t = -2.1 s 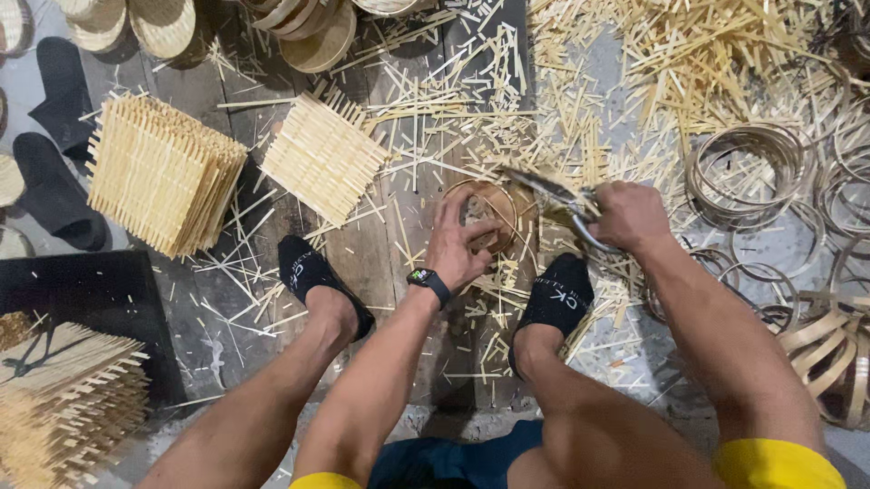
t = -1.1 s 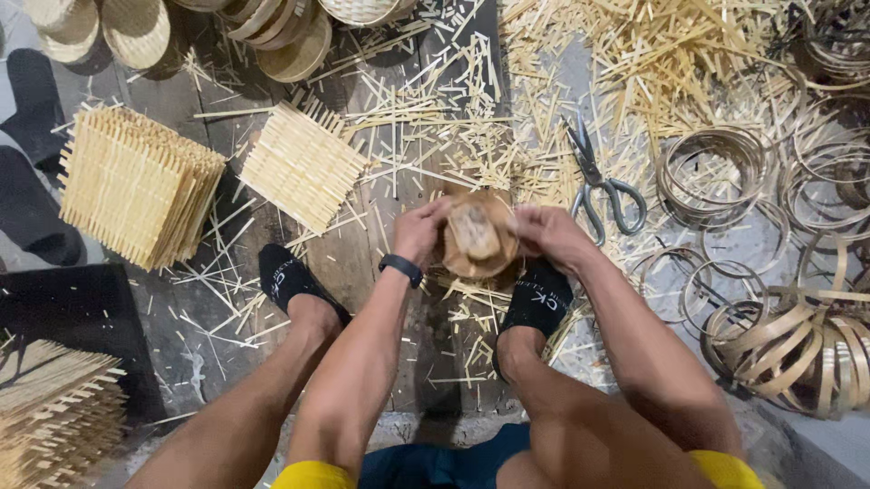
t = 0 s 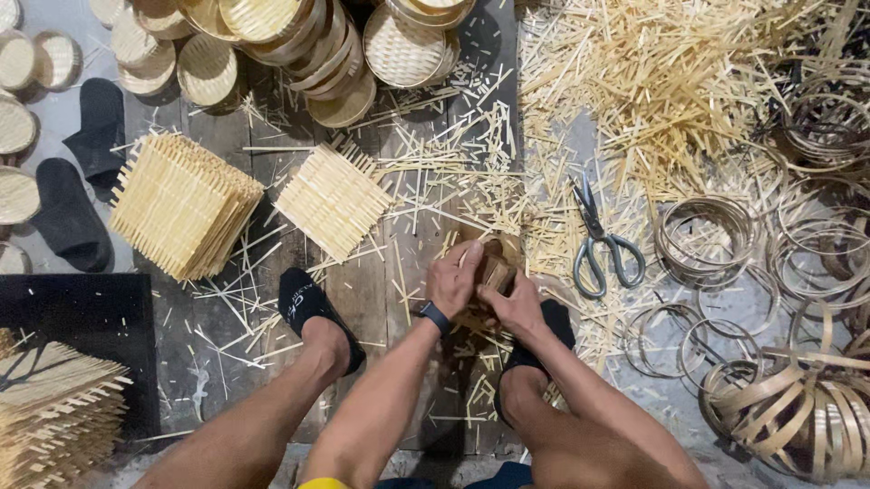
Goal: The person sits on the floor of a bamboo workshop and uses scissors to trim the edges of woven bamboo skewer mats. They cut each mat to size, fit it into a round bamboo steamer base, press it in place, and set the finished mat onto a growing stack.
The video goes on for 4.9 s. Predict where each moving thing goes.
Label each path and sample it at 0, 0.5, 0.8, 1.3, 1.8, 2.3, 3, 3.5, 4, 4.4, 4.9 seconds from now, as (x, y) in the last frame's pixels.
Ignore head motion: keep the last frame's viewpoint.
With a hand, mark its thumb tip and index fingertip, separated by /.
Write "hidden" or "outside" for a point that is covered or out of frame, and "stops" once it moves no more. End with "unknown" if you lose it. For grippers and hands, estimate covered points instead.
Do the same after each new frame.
round wooden mold with handle: (492, 268) (511, 287) (506, 287) (467, 287) (455, 291) hidden hidden hidden hidden hidden hidden
round woven bamboo tray: (478, 265) (446, 244) (384, 2) hidden hidden hidden hidden hidden hidden hidden hidden
woven bamboo mat: (333, 202) (333, 202) (333, 202) (333, 202) (326, 209) (460, 299) (457, 304) (480, 314) stops
thin bamboo ring: hidden hidden hidden hidden hidden hidden hidden (684, 270) (559, 348) (544, 448) (505, 476)
left hand: (476, 248)/(474, 243) (433, 202)/(433, 208) (432, 166)/(424, 170) (432, 266)/(432, 262) (348, 249)/(343, 251) (487, 351)/(472, 343) (424, 307)/(412, 296) (393, 292)/(368, 273) (556, 380)/(561, 345) (505, 375)/(517, 383) (451, 328)/(461, 397)
right hand: (477, 285)/(490, 260) (531, 298)/(509, 290) (526, 298)/(507, 295) (487, 292)/(487, 298) (490, 294)/(491, 292) (490, 320)/(495, 315) (486, 301)/(509, 280) (680, 288)/(682, 285) (580, 353)/(582, 346) (547, 441)/(571, 411) (502, 421)/(498, 419)

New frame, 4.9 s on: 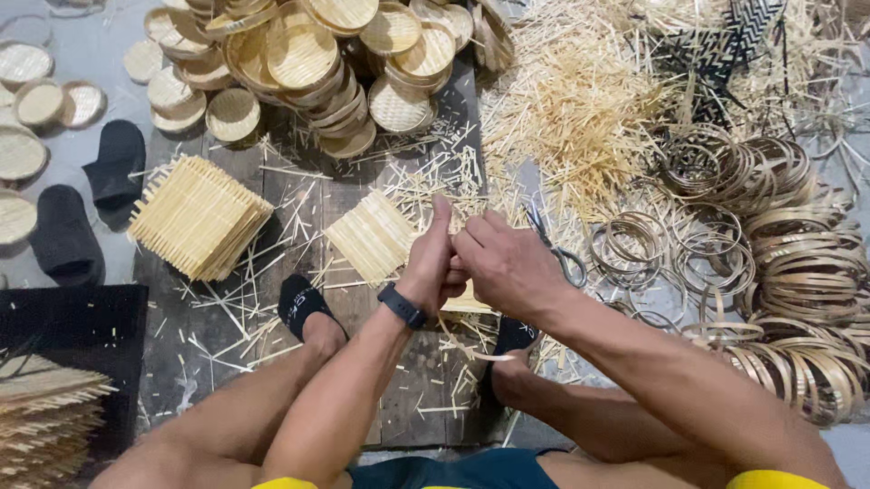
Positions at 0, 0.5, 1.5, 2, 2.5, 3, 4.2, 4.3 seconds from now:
woven bamboo mat: (465, 288) (465, 288) (465, 288) (465, 288) (465, 288) (465, 288) (434, 277) (433, 278)
thin bamboo ring: (478, 307) (442, 226) (448, 270) (446, 279) (440, 278) (438, 276) (433, 280) (433, 281)
left hand: (433, 193)/(441, 252) (376, 188)/(394, 199) (417, 261)/(414, 255) (415, 273)/(408, 269) (412, 272)/(405, 267) (409, 262)/(404, 265) (437, 244)/(432, 254) (436, 247)/(432, 255)
right hand: (474, 255)/(471, 249) (499, 198)/(479, 212) (481, 264)/(487, 259) (478, 271)/(483, 266) (471, 270)/(475, 267) (469, 269)/(473, 265) (453, 257)/(459, 266) (453, 263)/(457, 268)

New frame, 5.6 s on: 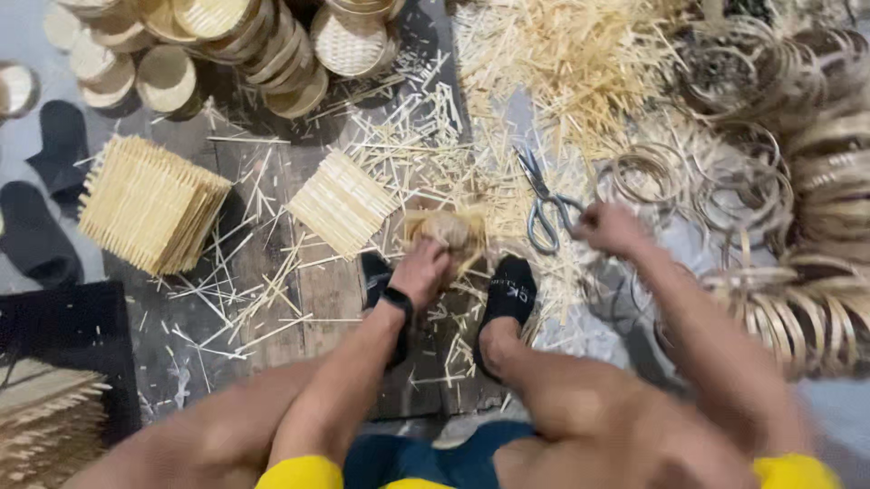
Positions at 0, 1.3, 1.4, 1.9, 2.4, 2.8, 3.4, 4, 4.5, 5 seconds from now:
large metal scissors: (545, 198) (481, 236) (477, 236) (470, 235) (466, 235) (466, 232) (469, 232) (457, 234) (468, 233) (482, 230)
round wooden mold with handle: (446, 231) (409, 236) (409, 238) (413, 244) (411, 243) (404, 241) stops
woven bamboo mat: (446, 234) (419, 246) (419, 247) (420, 251) (417, 252) stops
left hand: (441, 268)/(446, 256) (424, 257)/(401, 221) (421, 261)/(403, 221) (417, 269)/(422, 227) (412, 276)/(426, 240) (411, 271)/(422, 233) (408, 255)/(395, 219) (419, 257)/(416, 227) (411, 272)/(425, 248) (420, 251)/(387, 229)
right hand: (569, 232)/(575, 228) (497, 246)/(504, 231) (485, 251)/(508, 234) (484, 253)/(503, 232) (482, 248)/(498, 237) (485, 245)/(498, 231) (482, 251)/(506, 237) (472, 248)/(489, 233) (481, 248)/(498, 245) (485, 248)/(497, 233)

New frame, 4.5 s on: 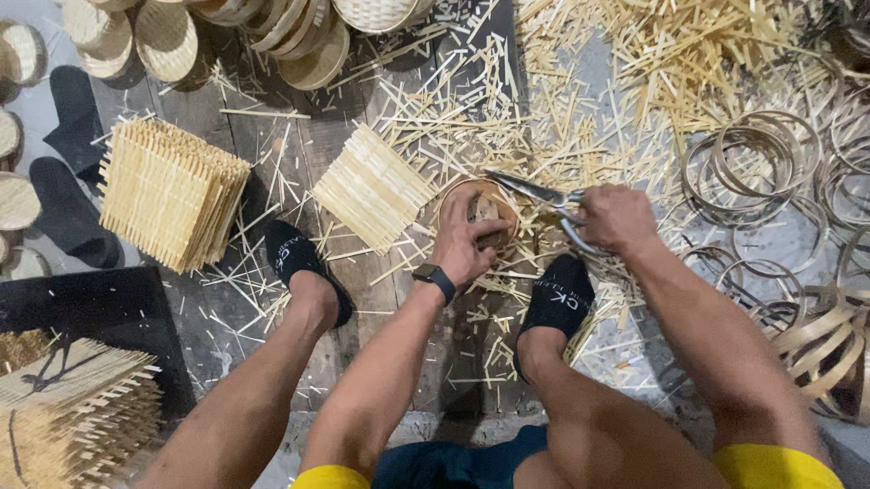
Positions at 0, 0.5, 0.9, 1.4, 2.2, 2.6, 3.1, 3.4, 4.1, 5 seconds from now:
large metal scissors: (557, 200) (579, 200) (568, 198) (613, 183) stops
round wooden mold with handle: (480, 213) (480, 213) (486, 218) (499, 239) (486, 234) (492, 227) (508, 235) (529, 246) (524, 251) (483, 242)
woven bamboo mat: (480, 217) (481, 216) (486, 219) (500, 228) (485, 237) (489, 227) (495, 230) (479, 223) hidden hidden
thin bamboo ring: (480, 217) (481, 216) (486, 219) (500, 228) (486, 236) (489, 227) (495, 230) (479, 223) hidden hidden
left hand: (488, 252)/(507, 224) (501, 228)/(459, 198) (508, 239)/(481, 195) (488, 202)/(486, 196) (465, 254)/(471, 248) (461, 242)/(461, 227) (498, 204)/(500, 199) (466, 177)/(466, 208) (474, 191)/(476, 205) (358, 202)/(345, 205)
right hand: (574, 221)/(595, 216) (583, 224)/(598, 203) (584, 224)/(597, 219) (530, 226)/(534, 205) (522, 240)/(525, 245) (533, 228)/(536, 228) (516, 239)/(516, 254) (545, 252)/(538, 257) (539, 261)/(532, 256) (509, 253)/(509, 237)

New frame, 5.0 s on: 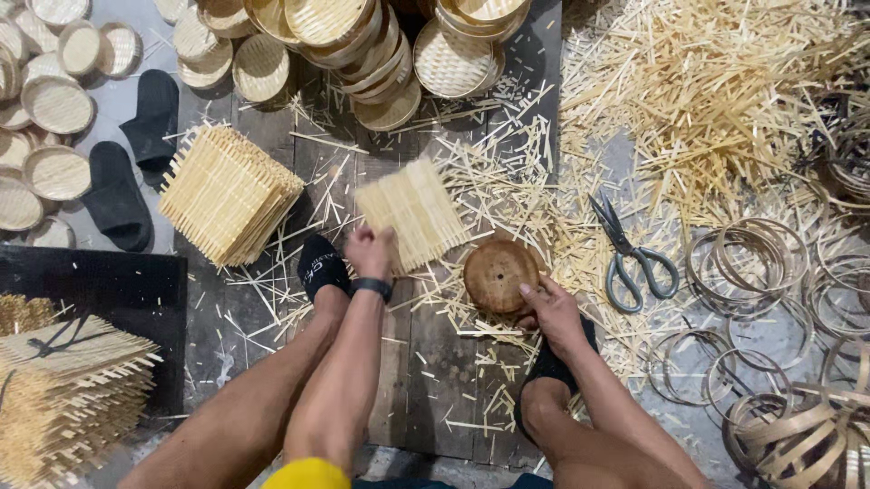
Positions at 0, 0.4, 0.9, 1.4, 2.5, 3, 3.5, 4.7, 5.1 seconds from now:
woven bamboo mat: (411, 215) (495, 274) (503, 283) (499, 281) (506, 308) stops
thin bamboo ring: hidden hidden hidden hidden hidden (802, 372) (744, 381) (575, 337) (599, 448)
left hand: (389, 219)/(375, 220) (495, 309)/(502, 299) (464, 276)/(454, 271) (459, 277)/(450, 268) (409, 267)/(398, 254) (537, 329)/(531, 308) (680, 380)/(681, 378) (577, 332)/(583, 342) (560, 353)/(569, 358)
right hand: (524, 288)/(525, 275) (553, 277)/(545, 274) (541, 286)/(549, 284) (534, 284)/(544, 280) (779, 333)/(794, 327) (818, 406)/(846, 395) (704, 427)/(735, 419) (785, 413)/(809, 415) (590, 405)/(608, 390)

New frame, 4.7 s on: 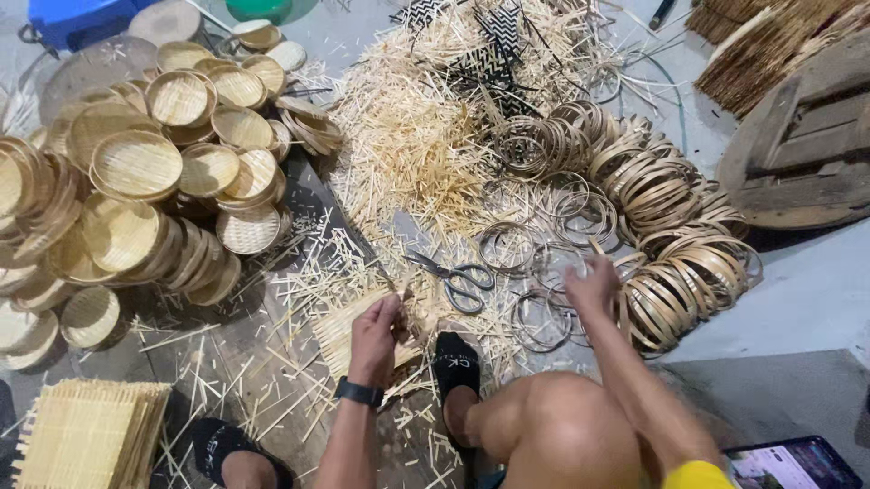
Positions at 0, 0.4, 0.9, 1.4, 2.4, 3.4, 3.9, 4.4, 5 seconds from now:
thin bamboo ring: (398, 302) (429, 344) (377, 326) (327, 310) (376, 325) (379, 337) (373, 337) (371, 337) (374, 344)
left hand: (395, 296)/(408, 302) (368, 303)/(379, 304) (290, 305)/(316, 350) (247, 307)/(269, 309) (344, 330)/(341, 329) (348, 345)/(343, 342) (340, 341)/(338, 342) (345, 344)/(337, 340) (354, 310)/(354, 308)
right hand: (562, 266)/(574, 257) (389, 311)/(390, 293) (328, 347)/(336, 337) (371, 252)/(353, 275) (397, 306)/(402, 303) (400, 317)/(403, 311) (387, 315)/(389, 310) (389, 308)/(392, 311) (363, 371)/(372, 390)

